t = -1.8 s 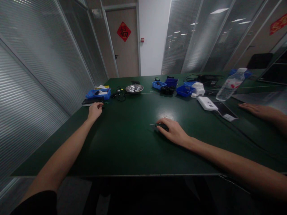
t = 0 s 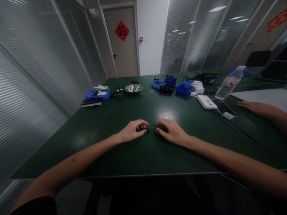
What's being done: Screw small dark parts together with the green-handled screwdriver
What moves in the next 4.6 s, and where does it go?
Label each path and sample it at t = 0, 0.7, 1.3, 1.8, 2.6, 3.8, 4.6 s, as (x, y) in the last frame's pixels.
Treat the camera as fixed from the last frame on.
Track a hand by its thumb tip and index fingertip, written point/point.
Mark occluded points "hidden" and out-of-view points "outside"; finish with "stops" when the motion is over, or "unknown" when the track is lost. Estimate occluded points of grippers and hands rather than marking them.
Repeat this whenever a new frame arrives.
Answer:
green-handled screwdriver: (159, 127) (159, 128) (159, 129) (158, 130) (157, 131) (160, 124) (185, 104)
left hand: (146, 131)/(149, 126) (146, 131)/(148, 129) (146, 130)/(150, 129) (146, 131)/(150, 129) (147, 132)/(151, 129) (146, 133)/(150, 121) (148, 135)/(152, 132)
right hand: (158, 130)/(156, 127) (158, 131)/(156, 128) (157, 132)/(155, 128) (157, 133)/(154, 129) (156, 134)/(153, 129) (159, 126)/(157, 123) (182, 105)/(181, 103)

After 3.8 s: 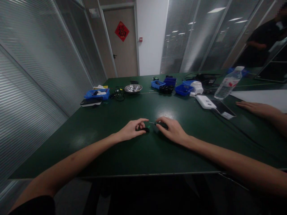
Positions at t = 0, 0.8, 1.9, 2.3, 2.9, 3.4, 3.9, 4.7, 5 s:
green-handled screwdriver: (160, 124) (184, 104) (183, 107) (181, 108) (180, 110) stops
small black plastic part: (144, 129) (147, 132) (115, 119) (104, 115) (106, 119) (98, 115) (92, 114) stops
left hand: (146, 133)/(149, 121) (147, 135)/(151, 131) (113, 123)/(117, 119) (106, 119)/(107, 115) (107, 122)/(110, 117) (98, 117)/(100, 115) (93, 116)/(95, 113) (91, 116)/(93, 114) (91, 115)/(92, 114)
right hand: (158, 126)/(157, 123) (181, 105)/(181, 103) (181, 109)/(180, 106) (179, 111)/(178, 109) stops

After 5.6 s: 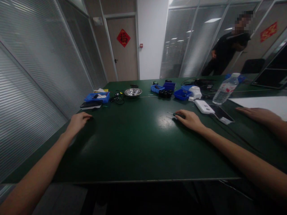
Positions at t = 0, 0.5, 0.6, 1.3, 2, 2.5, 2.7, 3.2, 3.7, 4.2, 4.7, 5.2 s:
green-handled screwdriver: (178, 115) (178, 115) (178, 115) (178, 115) (178, 115) (175, 117) (166, 125) (159, 134) (159, 134) (158, 136) stops
small black plastic part: (89, 117) (89, 117) (89, 117) (90, 118) (91, 118) (107, 119) (130, 126) (143, 134) (144, 135) (145, 136) stops
left hand: (89, 119)/(92, 117) (88, 118)/(91, 117) (89, 119)/(91, 117) (91, 118)/(91, 118) (91, 119)/(91, 117) (108, 121)/(108, 118) (131, 128)/(132, 125) (145, 137)/(148, 134) (146, 137)/(148, 135) (147, 138)/(150, 136) (147, 137)/(150, 137) (150, 141)/(152, 138)
right hand: (177, 117)/(176, 114) (176, 117)/(176, 114) (176, 117)/(176, 114) (177, 117)/(176, 114) (176, 117)/(176, 114) (173, 119)/(172, 117) (165, 127)/(163, 125) (159, 137)/(156, 133) (159, 137)/(156, 134) (157, 139)/(154, 134) (156, 141)/(154, 137) (154, 140)/(152, 136)

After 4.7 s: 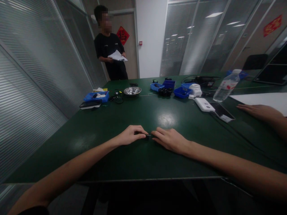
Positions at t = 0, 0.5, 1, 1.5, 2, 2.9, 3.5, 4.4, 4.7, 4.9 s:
green-handled screwdriver: (156, 136) (155, 136) (160, 129) (165, 129) (163, 131) (164, 130) stops
small black plastic part: (144, 135) (145, 136) (145, 136) (145, 136) (146, 138) (92, 114) stops
left hand: (146, 137)/(149, 136) (149, 140)/(151, 137) (147, 139)/(149, 126) (147, 139)/(149, 136) (148, 141)/(152, 138) (93, 115)/(94, 113) stops
right hand: (155, 140)/(153, 136) (153, 139)/(151, 135) (158, 130)/(157, 128) (162, 131)/(163, 129) stops

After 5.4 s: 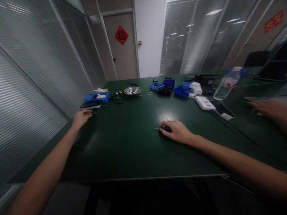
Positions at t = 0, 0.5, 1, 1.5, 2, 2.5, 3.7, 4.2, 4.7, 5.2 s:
green-handled screwdriver: (164, 128) (164, 128) (164, 128) (164, 128) (164, 128) (162, 129) (161, 135) (158, 137) (162, 131) (165, 126)
small black plastic part: (91, 115) (91, 115) (91, 114) (91, 114) (91, 114) (124, 119) (144, 135) (145, 137) (146, 136) (148, 139)
left hand: (91, 116)/(92, 112) (92, 115)/(92, 112) (92, 115)/(93, 115) (92, 116)/(94, 115) (92, 116)/(91, 116) (124, 121)/(124, 119) (146, 138)/(149, 135) (148, 141)/(152, 137) (147, 139)/(151, 136) (149, 141)/(155, 139)
right hand: (161, 131)/(161, 128) (162, 130)/(161, 128) (161, 131)/(161, 128) (161, 131)/(161, 128) (161, 131)/(160, 128) (160, 132)/(159, 129) (159, 138)/(156, 134) (156, 140)/(153, 135) (159, 134)/(158, 130) (162, 127)/(162, 125)

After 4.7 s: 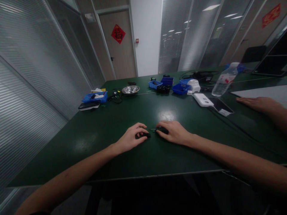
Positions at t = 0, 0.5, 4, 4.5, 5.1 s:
green-handled screwdriver: (161, 130) (164, 124) hidden hidden hidden
small black plastic part: (145, 135) (147, 138) (86, 118) stops
left hand: (147, 138)/(150, 135) (149, 140)/(154, 137) (85, 119)/(86, 117) stops
right hand: (158, 132)/(157, 128) (161, 125)/(161, 123) unknown

